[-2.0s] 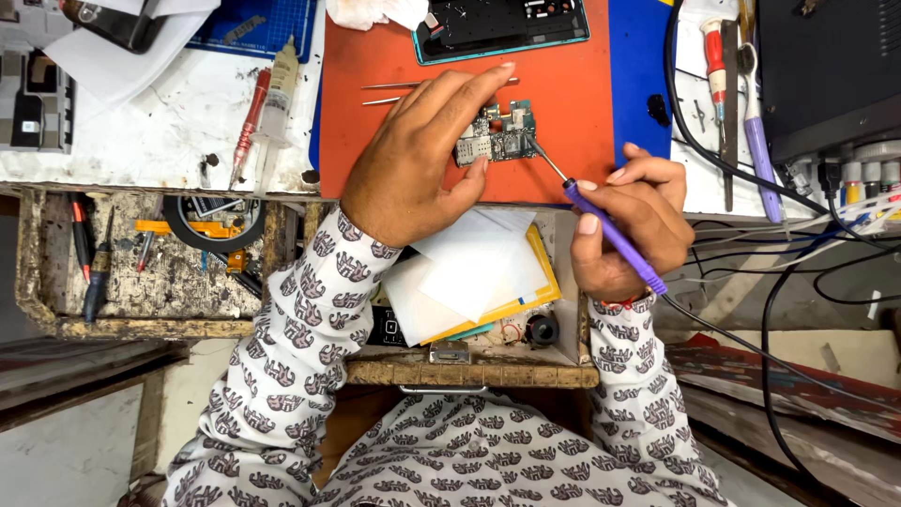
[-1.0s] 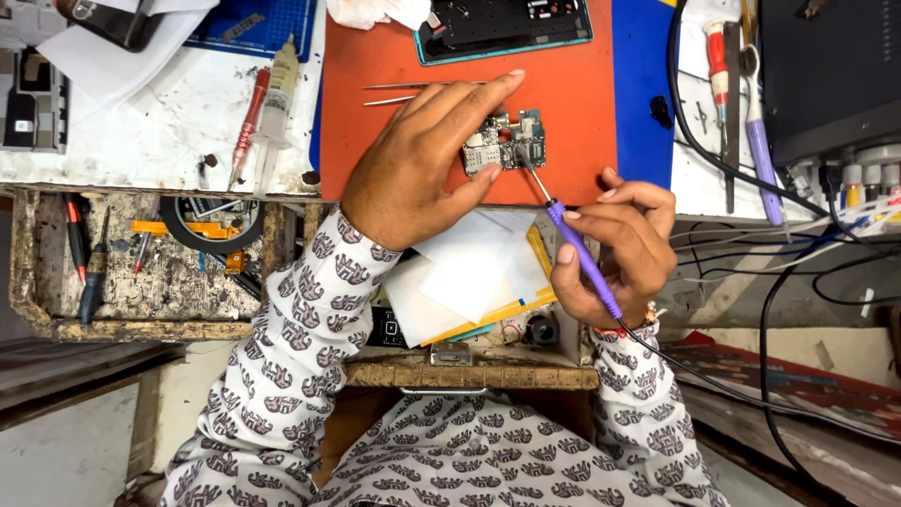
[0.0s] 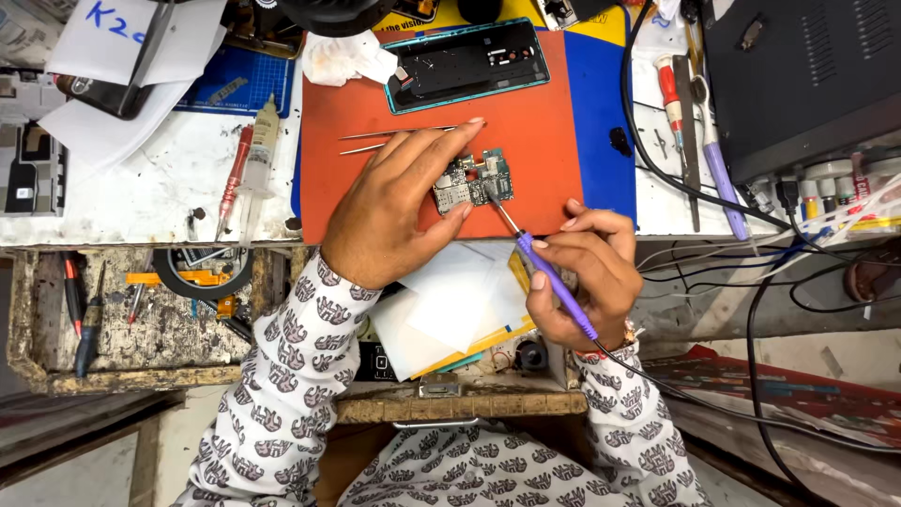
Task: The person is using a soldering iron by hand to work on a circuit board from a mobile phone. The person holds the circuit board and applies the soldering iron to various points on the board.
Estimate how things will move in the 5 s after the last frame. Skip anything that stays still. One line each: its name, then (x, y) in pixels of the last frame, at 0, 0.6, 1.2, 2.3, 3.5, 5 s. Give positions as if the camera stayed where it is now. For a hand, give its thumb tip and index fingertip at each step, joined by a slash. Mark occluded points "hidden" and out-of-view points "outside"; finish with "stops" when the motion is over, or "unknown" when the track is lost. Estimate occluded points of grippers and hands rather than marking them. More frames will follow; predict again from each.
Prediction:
phone circuit board: (473, 183) (473, 184) (463, 201) (455, 210) stops
purple soldering iron: (541, 263) (541, 262) (549, 260) (571, 222) stops
left hand: (465, 212)/(475, 118) (465, 214)/(476, 120) (477, 254)/(483, 129) (483, 276)/(461, 119) (480, 276)/(460, 121) (485, 275)/(460, 107)
right hand: (537, 266)/(539, 250) (539, 264)/(542, 249) (551, 259)/(546, 241) (558, 226)/(550, 208) (553, 221)/(545, 205) (559, 226)/(550, 199)

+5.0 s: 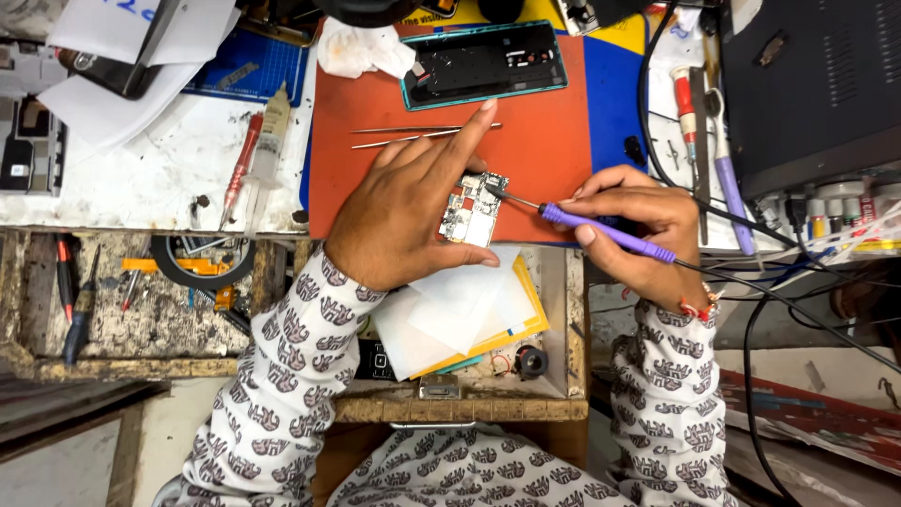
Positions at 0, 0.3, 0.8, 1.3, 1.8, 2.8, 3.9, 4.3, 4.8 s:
purple soldering iron: (586, 225) (591, 224) (591, 224) (586, 222) (588, 221) (595, 217) (619, 199) (622, 192) (618, 208)
left hand: (497, 275)/(486, 100) (499, 275)/(488, 99) (497, 275)/(486, 102) (492, 276)/(486, 104) (493, 277)/(490, 103) (500, 270)/(498, 103) (493, 250)/(506, 112) (459, 234)/(511, 107) (482, 227)/(485, 95)
right hand: (576, 230)/(569, 201) (583, 228)/(573, 199) (579, 226)/(573, 198) (578, 224)/(570, 197) (581, 217)/(572, 197) (589, 218)/(577, 196) (598, 202)/(592, 190) (610, 193)/(597, 182) (606, 217)/(600, 197)

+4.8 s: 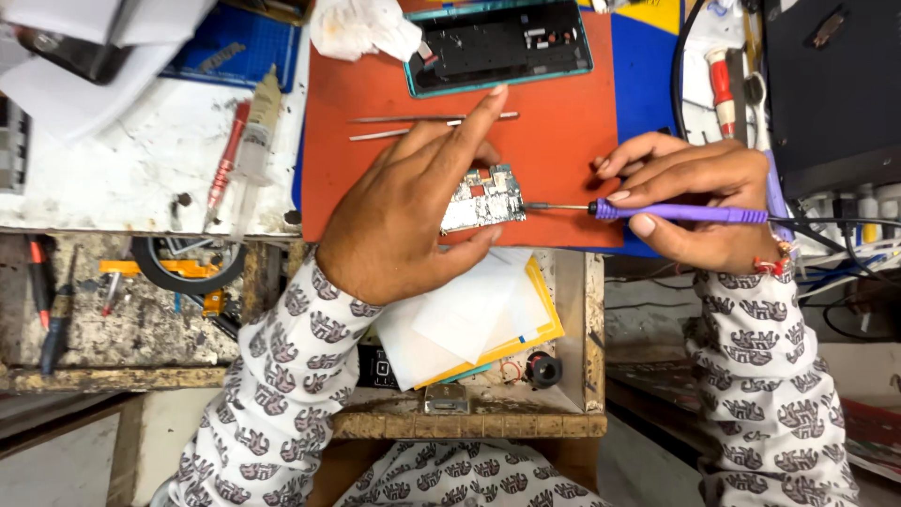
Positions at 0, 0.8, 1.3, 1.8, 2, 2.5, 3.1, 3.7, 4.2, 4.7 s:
left hand: (493, 231)/(498, 85) (487, 229)/(502, 84) (492, 227)/(496, 81) (491, 228)/(495, 79) (494, 228)/(498, 80) (491, 228)/(503, 83) (490, 231)/(514, 94) stops

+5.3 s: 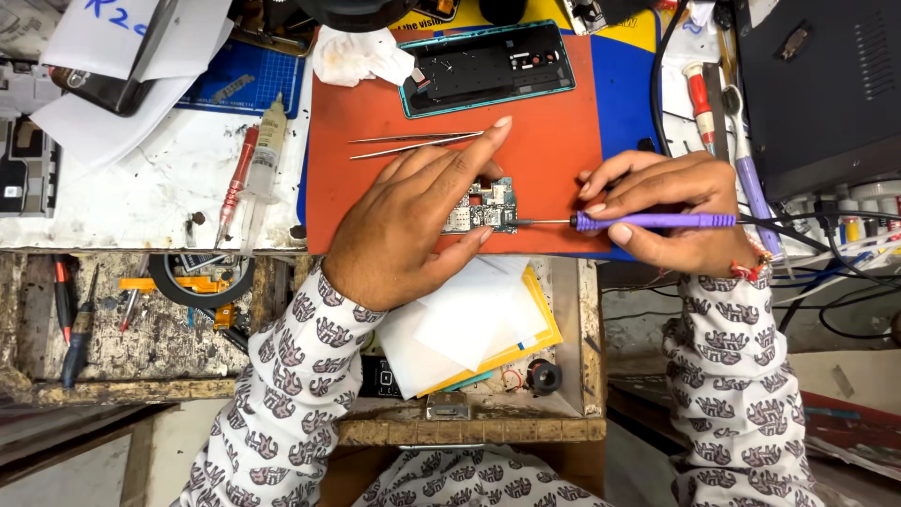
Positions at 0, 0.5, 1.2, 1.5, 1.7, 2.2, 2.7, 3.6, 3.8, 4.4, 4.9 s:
right hand: (609, 231)/(597, 210) (610, 229)/(601, 210) (604, 235)/(597, 221) (616, 232)/(609, 215) (619, 235)/(609, 215) (613, 226)/(603, 209) (613, 222)/(605, 205) (621, 217)/(611, 207) stops

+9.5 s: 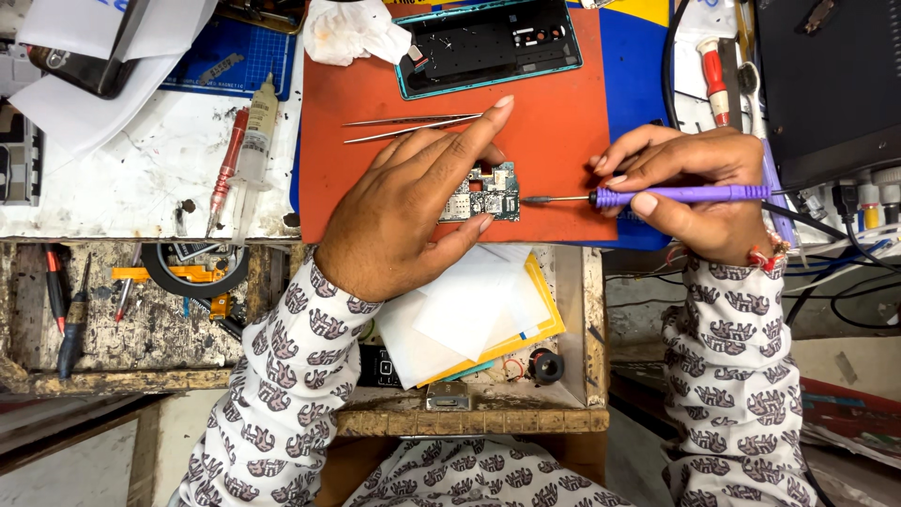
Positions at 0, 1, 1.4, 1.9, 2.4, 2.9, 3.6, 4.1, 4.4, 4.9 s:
right hand: (634, 198)/(623, 189) (636, 206)/(620, 192) (634, 202)/(621, 191) (633, 206)/(620, 193) (634, 204)/(620, 191) (633, 206)/(620, 193) (634, 211)/(618, 197) stops

